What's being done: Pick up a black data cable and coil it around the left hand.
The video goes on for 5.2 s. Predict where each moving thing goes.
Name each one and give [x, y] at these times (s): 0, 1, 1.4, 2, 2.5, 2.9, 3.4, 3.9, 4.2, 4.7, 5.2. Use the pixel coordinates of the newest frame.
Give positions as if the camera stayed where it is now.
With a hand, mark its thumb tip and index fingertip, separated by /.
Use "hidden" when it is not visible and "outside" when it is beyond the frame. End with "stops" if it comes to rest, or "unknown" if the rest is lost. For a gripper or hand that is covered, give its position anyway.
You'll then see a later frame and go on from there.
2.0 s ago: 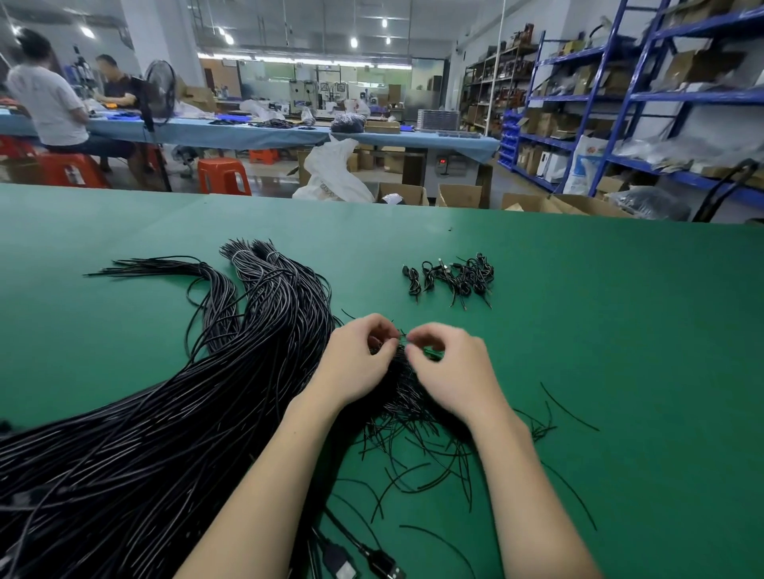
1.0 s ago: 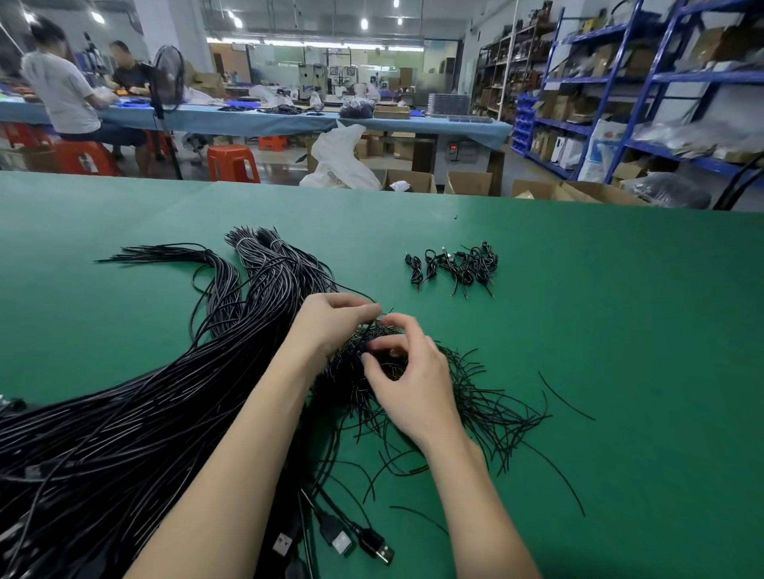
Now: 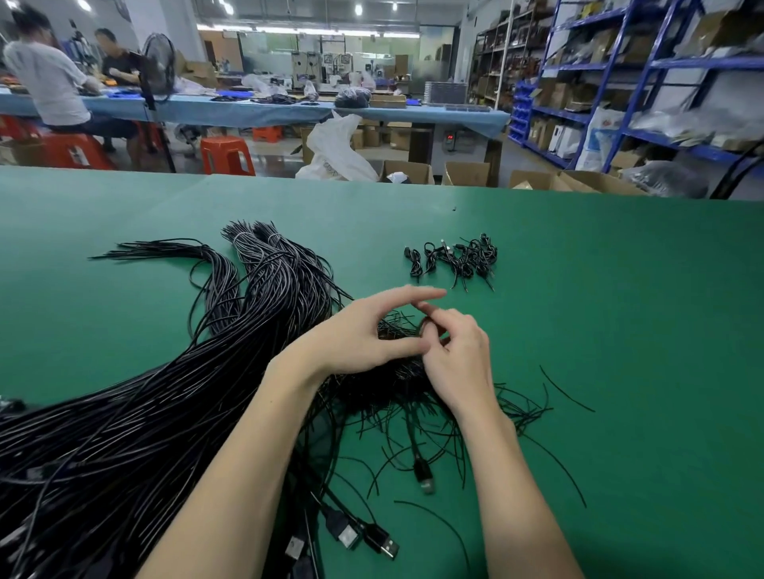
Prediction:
black USB data cable: [425, 327] [451, 340] [426, 262] [374, 329] [370, 347] [376, 291] [356, 308] [391, 335] [363, 306] [368, 309] [384, 317]
left hand: [429, 339]/[445, 288] [395, 298]/[394, 332] [426, 278]/[430, 346] [364, 250]/[427, 261] [430, 292]/[467, 382] [396, 256]/[426, 278] [363, 246]/[423, 257] [416, 294]/[446, 341] [361, 255]/[404, 263] [377, 248]/[446, 268] [398, 269]/[430, 291]
right hand: [429, 320]/[413, 300] [408, 303]/[459, 348] [457, 224]/[445, 272] [400, 351]/[412, 388] [408, 337]/[426, 355] [393, 267]/[405, 296] [366, 333]/[376, 369] [405, 307]/[415, 308] [378, 269]/[367, 278] [380, 338]/[401, 363] [411, 278]/[403, 294]

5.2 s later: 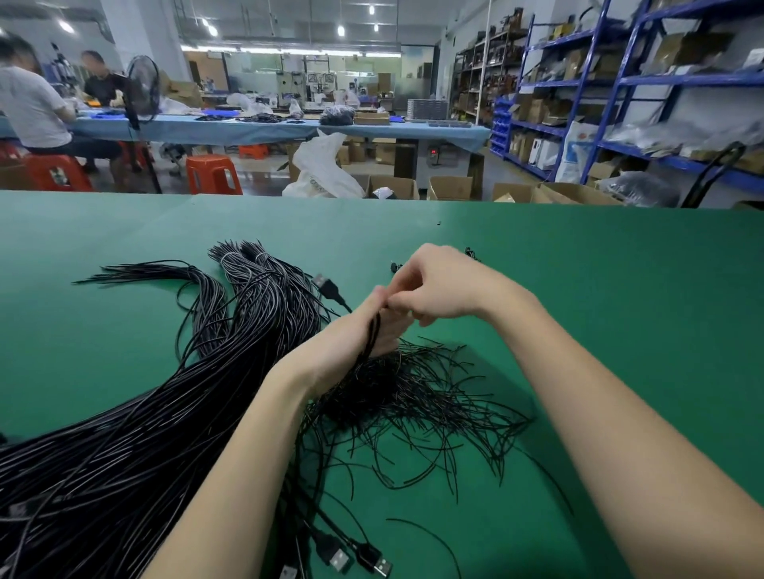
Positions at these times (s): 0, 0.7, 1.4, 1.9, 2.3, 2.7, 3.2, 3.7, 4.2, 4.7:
black USB data cable: [371, 334] [370, 325] [375, 333] [391, 327] [399, 330] [403, 340] [420, 325] [409, 299] [425, 322] [429, 317]
left hand: [383, 286]/[416, 306] [390, 296]/[419, 298] [395, 293]/[427, 296] [413, 330]/[435, 331] [424, 343]/[450, 328] [438, 348]/[445, 377] [423, 322]/[425, 344] [410, 302]/[422, 318] [420, 316]/[423, 331] [427, 328]/[422, 329]
right hand: [396, 295]/[389, 311] [377, 340]/[390, 355] [395, 351]/[391, 361] [387, 298]/[397, 283] [379, 305]/[389, 320] [383, 312]/[396, 345] [412, 290]/[418, 322] [416, 297]/[406, 288] [409, 300]/[393, 330] [421, 308]/[400, 337]

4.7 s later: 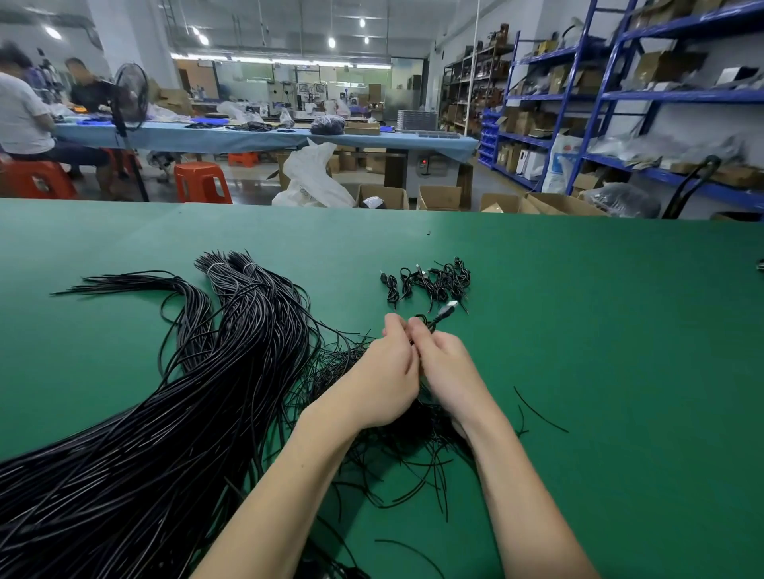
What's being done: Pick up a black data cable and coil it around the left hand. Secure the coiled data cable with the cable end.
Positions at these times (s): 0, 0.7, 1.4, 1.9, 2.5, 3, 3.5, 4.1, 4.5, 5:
black USB data cable: [419, 330] [418, 356] [383, 341] [386, 340] [427, 363] [438, 380] [414, 333] [428, 358] [440, 421] [423, 348]
short black twist tie: hidden hidden hidden [426, 360] [427, 352] [429, 360] [413, 339] [428, 351] [435, 401] [430, 340]
left hand: [418, 341]/[413, 342] [419, 348]/[434, 368] [385, 343]/[391, 353] [389, 337]/[397, 352] [423, 363]/[423, 386] [436, 362]/[432, 399] [409, 327]/[415, 352] [433, 347]/[417, 358] [428, 414]/[420, 416] [425, 349]/[425, 350]
right hand: [412, 320]/[390, 350] [411, 316]/[408, 343] [393, 389]/[400, 383] [426, 347]/[421, 345] [426, 342]/[425, 336] [428, 346]/[429, 345] [423, 353]/[423, 358] [431, 376]/[423, 374] [432, 403]/[433, 405] [438, 346]/[434, 350]

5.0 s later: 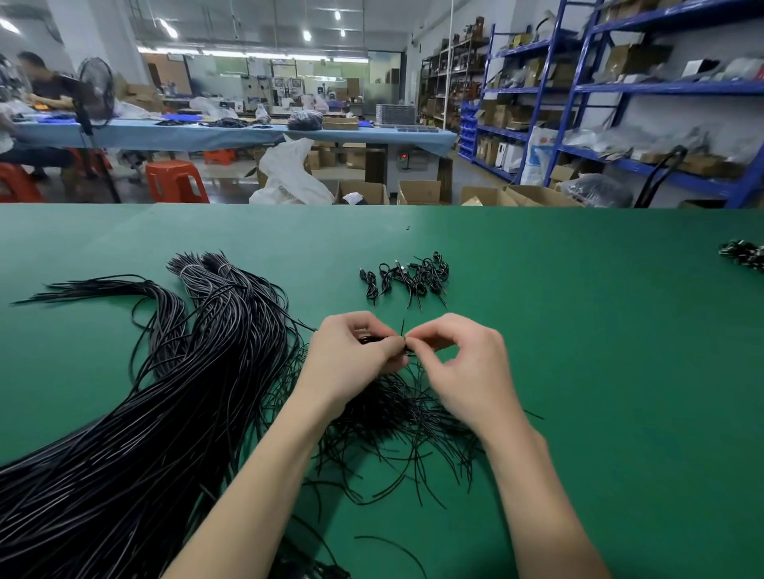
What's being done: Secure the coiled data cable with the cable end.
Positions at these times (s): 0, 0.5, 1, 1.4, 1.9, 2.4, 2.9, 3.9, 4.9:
black USB data cable: [396, 344] [400, 342] [387, 351] [390, 355] [398, 354] [403, 356] [398, 357] [388, 357] [383, 344]
short black twist tie: [403, 335] [409, 340] [395, 347] [395, 352] [403, 349] [407, 350] [405, 354] [398, 357] [390, 343]
left hand: [399, 345]/[398, 346] [397, 321]/[410, 336] [395, 340]/[405, 357] [394, 358]/[406, 357] [394, 352]/[411, 351] [408, 348]/[408, 355] [405, 354]/[414, 358] [391, 354]/[401, 354] [387, 337]/[390, 333]
right hand: [411, 342]/[408, 346] [414, 344]/[415, 339] [402, 349]/[402, 345] [398, 353]/[401, 348] [405, 354]/[408, 349] [411, 351]/[409, 354] [406, 356]/[408, 358] [398, 366]/[399, 356] [390, 350]/[399, 325]

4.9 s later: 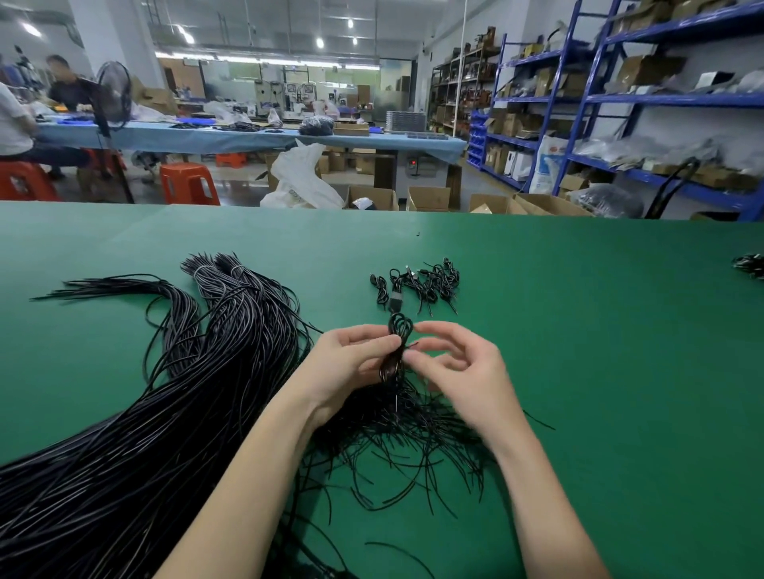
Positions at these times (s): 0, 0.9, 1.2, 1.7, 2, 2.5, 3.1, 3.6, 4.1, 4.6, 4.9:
left hand: [402, 342]/[404, 337] [395, 340]/[399, 337] [402, 351]/[407, 346] [400, 345]/[399, 330] [390, 349]/[393, 349] [405, 344]/[404, 332] [395, 352]/[397, 356] [411, 341]/[408, 323] [392, 338]/[400, 338] [388, 345]/[395, 345] [394, 360]/[400, 355]
right hand: [405, 354]/[413, 330] [399, 352]/[400, 344] [408, 347]/[408, 356] [402, 345]/[399, 359] [392, 361]/[395, 353] [404, 345]/[406, 354] [409, 361]/[402, 347] [413, 349]/[411, 354] [408, 347]/[406, 343] [397, 357]/[396, 343] [400, 359]/[401, 352]

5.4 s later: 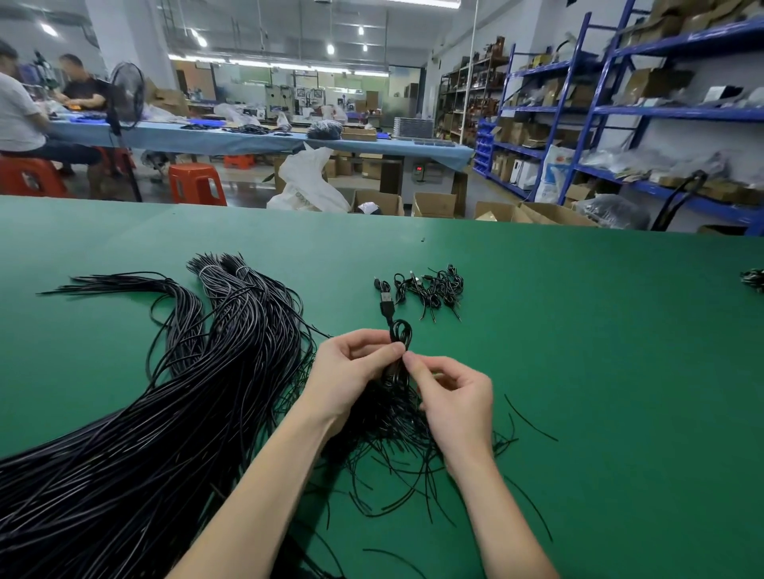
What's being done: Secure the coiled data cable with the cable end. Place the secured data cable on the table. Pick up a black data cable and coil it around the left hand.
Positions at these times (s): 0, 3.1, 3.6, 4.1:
black USB data cable: [400, 350] [419, 322] [419, 322] hidden
right hand: [408, 355]/[407, 365] [273, 356]/[261, 354] [328, 333]/[317, 323] [436, 334]/[418, 315]

